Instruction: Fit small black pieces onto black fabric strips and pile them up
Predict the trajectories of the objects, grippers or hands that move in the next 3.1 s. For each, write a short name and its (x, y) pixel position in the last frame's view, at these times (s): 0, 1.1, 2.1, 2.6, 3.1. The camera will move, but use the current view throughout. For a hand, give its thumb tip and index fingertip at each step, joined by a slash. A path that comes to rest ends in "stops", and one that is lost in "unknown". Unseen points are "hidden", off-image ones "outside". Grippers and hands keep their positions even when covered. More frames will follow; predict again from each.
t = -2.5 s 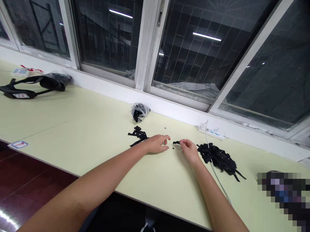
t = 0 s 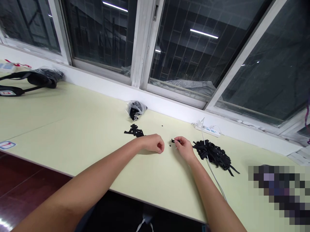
left hand: (161, 153)/(163, 154) (169, 141)/(168, 140) (170, 141)/(170, 141) stops

